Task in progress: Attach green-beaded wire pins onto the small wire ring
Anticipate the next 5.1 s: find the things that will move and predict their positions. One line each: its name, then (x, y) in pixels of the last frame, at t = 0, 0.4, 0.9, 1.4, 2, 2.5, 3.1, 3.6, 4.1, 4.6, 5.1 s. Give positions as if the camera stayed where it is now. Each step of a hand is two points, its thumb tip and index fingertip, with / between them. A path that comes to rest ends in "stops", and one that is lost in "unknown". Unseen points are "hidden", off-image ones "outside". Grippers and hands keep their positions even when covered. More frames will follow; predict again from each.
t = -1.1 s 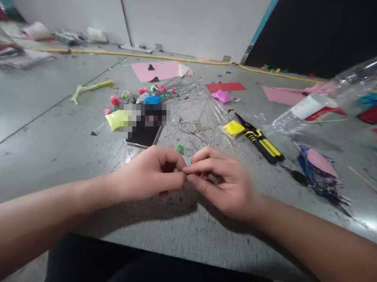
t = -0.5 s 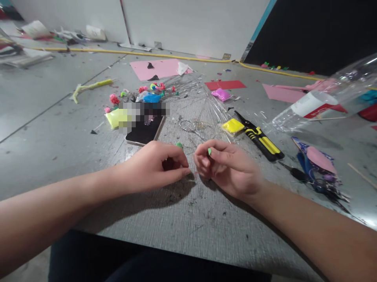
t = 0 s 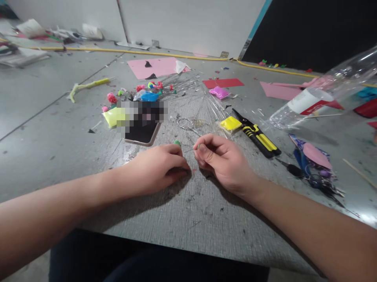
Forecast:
small green clay rosebud: hidden (188, 156) (189, 160) (191, 159) (193, 164) (194, 174) (194, 174) (189, 168) (184, 167) (181, 167) (178, 167)
left hand: (183, 171)/(189, 173) (186, 159)/(191, 158) (186, 163)/(192, 159) (188, 165)/(190, 164) (190, 170)/(194, 171) (194, 179)/(199, 181) (192, 178)/(206, 183) (187, 171)/(195, 178) (178, 154)/(183, 154) (177, 165)/(185, 164) (176, 146)/(178, 145)
right hand: (196, 145)/(195, 151) (207, 149)/(198, 162) (197, 166)/(195, 176) (195, 166)/(193, 173) (195, 170)/(203, 186) (195, 179)/(214, 200) (195, 180)/(221, 202) (200, 176)/(215, 187) (206, 138)/(221, 158) (204, 141)/(220, 159) (198, 146)/(194, 148)

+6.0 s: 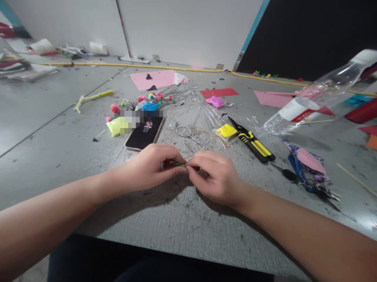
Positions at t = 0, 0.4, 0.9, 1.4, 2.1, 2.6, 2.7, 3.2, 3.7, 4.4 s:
green clay lump: (180, 164) (176, 161) (173, 157) hidden hidden (176, 159) stops
left hand: (185, 170)/(183, 171) (180, 158)/(184, 156) (177, 159)/(183, 152) (189, 173)/(181, 184) (183, 175)/(180, 184) (178, 183)/(174, 189) (178, 186)/(172, 192) (178, 178)/(174, 184) (181, 171)/(175, 178) (180, 179)/(176, 186)
right hand: (189, 168)/(188, 173) (195, 152)/(197, 161) (190, 157)/(185, 158) (188, 176)/(180, 170) (188, 175)/(176, 173) (179, 183)/(185, 180) (178, 185)/(187, 181) (184, 181)/(178, 169) (193, 167)/(194, 177) (186, 182)/(171, 173)

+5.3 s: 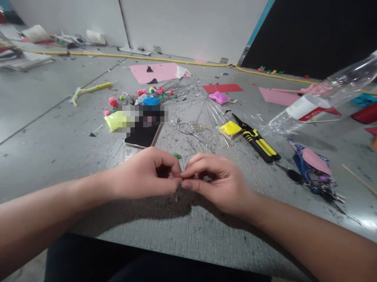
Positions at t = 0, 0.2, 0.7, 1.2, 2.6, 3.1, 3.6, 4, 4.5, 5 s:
small green clay rosebud: hidden hidden hidden hidden (187, 173) (190, 174) (192, 175) (192, 176) (192, 179) (186, 176)
left hand: (177, 186)/(170, 189) (175, 187)/(168, 192) (175, 171)/(176, 176) (180, 176)/(182, 173) (190, 176)/(199, 177) (190, 175)/(202, 174) (193, 177)/(206, 176) (191, 184)/(214, 175) (190, 183)/(212, 185) (184, 179)/(195, 180)
right hand: (181, 184)/(182, 181) (178, 186)/(182, 182) (187, 171)/(192, 170) (198, 155)/(194, 159) (196, 181)/(194, 189) (196, 182)/(199, 196) (196, 179)/(195, 192) (194, 182)/(199, 200) (191, 188)/(194, 202) (200, 159)/(205, 172)

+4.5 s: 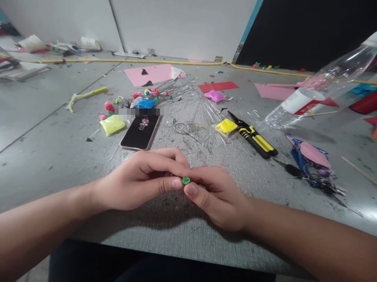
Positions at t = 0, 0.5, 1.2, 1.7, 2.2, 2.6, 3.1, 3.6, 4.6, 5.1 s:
small silver wire ring: (181, 128) (181, 128) (181, 128) (181, 128) (181, 128) (181, 128) (181, 128) (181, 128) (178, 134) (168, 136)
small green clay rosebud: (186, 180) (182, 177) (174, 179) stops
green clay lump: hidden hidden (171, 157) (169, 148) (169, 152) (169, 156) (167, 156) stops
left hand: (183, 184)/(203, 185) (179, 180)/(190, 180) (171, 165)/(176, 157) (170, 154)/(167, 153) (167, 150)/(156, 151) (169, 160)/(170, 161) (161, 162)/(161, 167) (171, 157)/(169, 154) (169, 142)/(169, 140) (168, 137)/(166, 129)
right hand: (183, 190)/(188, 203) (193, 159)/(200, 172) (195, 140)/(197, 149) (182, 151)/(186, 151) (159, 159)/(167, 160) (168, 159)/(173, 162) (178, 180)/(161, 181) (172, 158)/(170, 157) (186, 137)/(186, 142) (183, 140)/(180, 143)

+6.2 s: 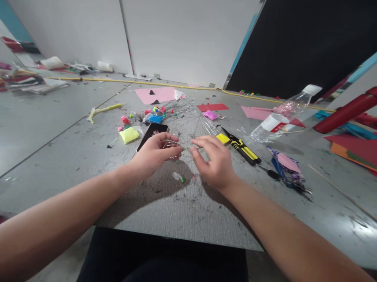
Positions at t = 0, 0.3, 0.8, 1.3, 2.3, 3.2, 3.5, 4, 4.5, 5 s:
small silver wire ring: (171, 147) (173, 150) (170, 147) (168, 144) (179, 156) (180, 162) stops
small green clay rosebud: (183, 180) (183, 180) (183, 180) (183, 180) (186, 149) (186, 151) stops
left hand: (184, 148)/(178, 142) (185, 149)/(182, 146) (181, 148)/(178, 144) (175, 142)/(175, 141) (187, 155)/(185, 147) (187, 156)/(188, 150) (189, 159)/(190, 156) (188, 157)/(190, 155) stops
right hand: (194, 149)/(188, 144) (190, 150)/(189, 154) (194, 162)/(187, 162) (188, 175)/(178, 180) (187, 154)/(186, 152) (186, 154)/(189, 154) (186, 154)/(189, 154) (188, 149)/(189, 154) stops

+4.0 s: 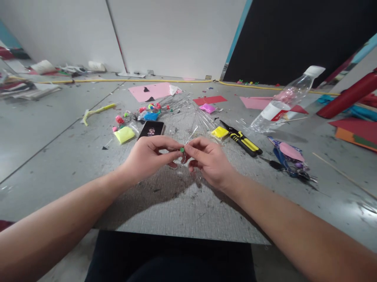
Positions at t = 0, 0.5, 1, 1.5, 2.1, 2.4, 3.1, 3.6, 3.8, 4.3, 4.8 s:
small silver wire ring: (178, 161) (177, 162) (177, 161) (173, 159) (172, 158) (172, 159) (171, 185) stops
small green clay rosebud: (182, 150) (182, 150) (183, 149) (179, 146) (178, 143) (180, 146) (178, 177) stops
green clay lump: (173, 157) (173, 157) (173, 157) (173, 157) (173, 157) (173, 157) (173, 157) (175, 152) (178, 152) (181, 157) hidden
left hand: (183, 153)/(185, 152) (184, 153)/(183, 150) (183, 153)/(184, 151) (182, 150)/(181, 146) (180, 149)/(181, 143) (180, 151)/(182, 144) (174, 150)/(173, 154) (177, 155)/(178, 152) (179, 155)/(178, 158) (183, 154)/(180, 162) (181, 157)/(184, 156)
right hand: (183, 145)/(185, 151) (184, 147)/(185, 152) (184, 147)/(184, 151) (184, 157)/(177, 151) (188, 155)/(178, 148) (192, 152)/(182, 145) (189, 162)/(190, 167) (187, 154)/(187, 158) (182, 158)/(183, 159) stops

